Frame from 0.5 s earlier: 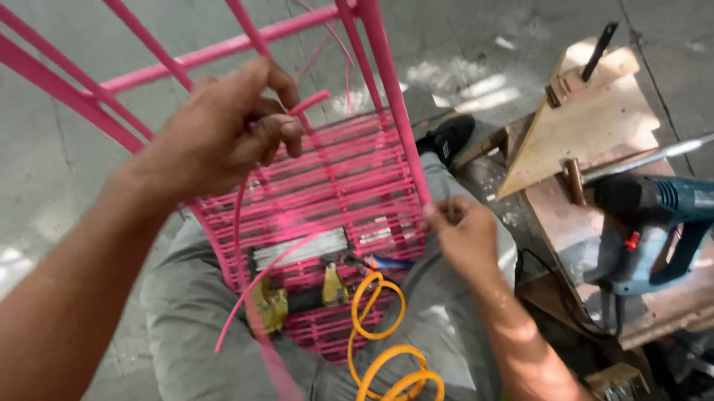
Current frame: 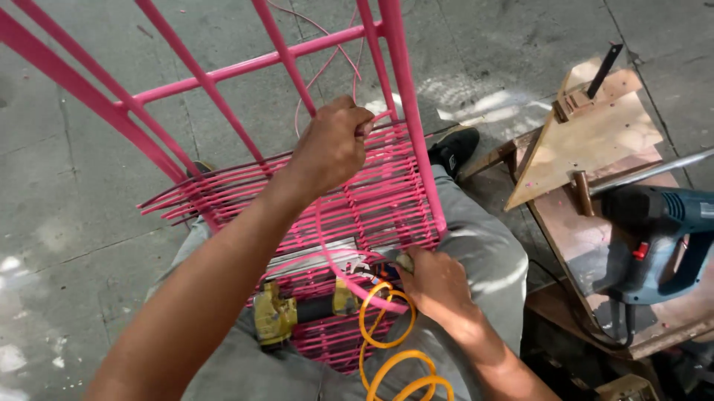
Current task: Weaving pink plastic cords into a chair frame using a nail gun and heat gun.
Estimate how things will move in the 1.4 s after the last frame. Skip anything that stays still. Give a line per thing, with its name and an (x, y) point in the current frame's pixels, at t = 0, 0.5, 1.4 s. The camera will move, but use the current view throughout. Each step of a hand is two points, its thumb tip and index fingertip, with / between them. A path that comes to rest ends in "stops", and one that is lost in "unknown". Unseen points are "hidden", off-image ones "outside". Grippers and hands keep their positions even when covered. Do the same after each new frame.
pink plastic cord strip: (321, 236) (301, 255) (320, 249)
small knife: (399, 260) (398, 264) (437, 253)
left hand: (363, 128)/(369, 126) (371, 118)/(363, 124) (379, 120)/(378, 122)
right hand: (399, 267)/(407, 255) (401, 274)/(415, 269) (428, 259)/(436, 251)

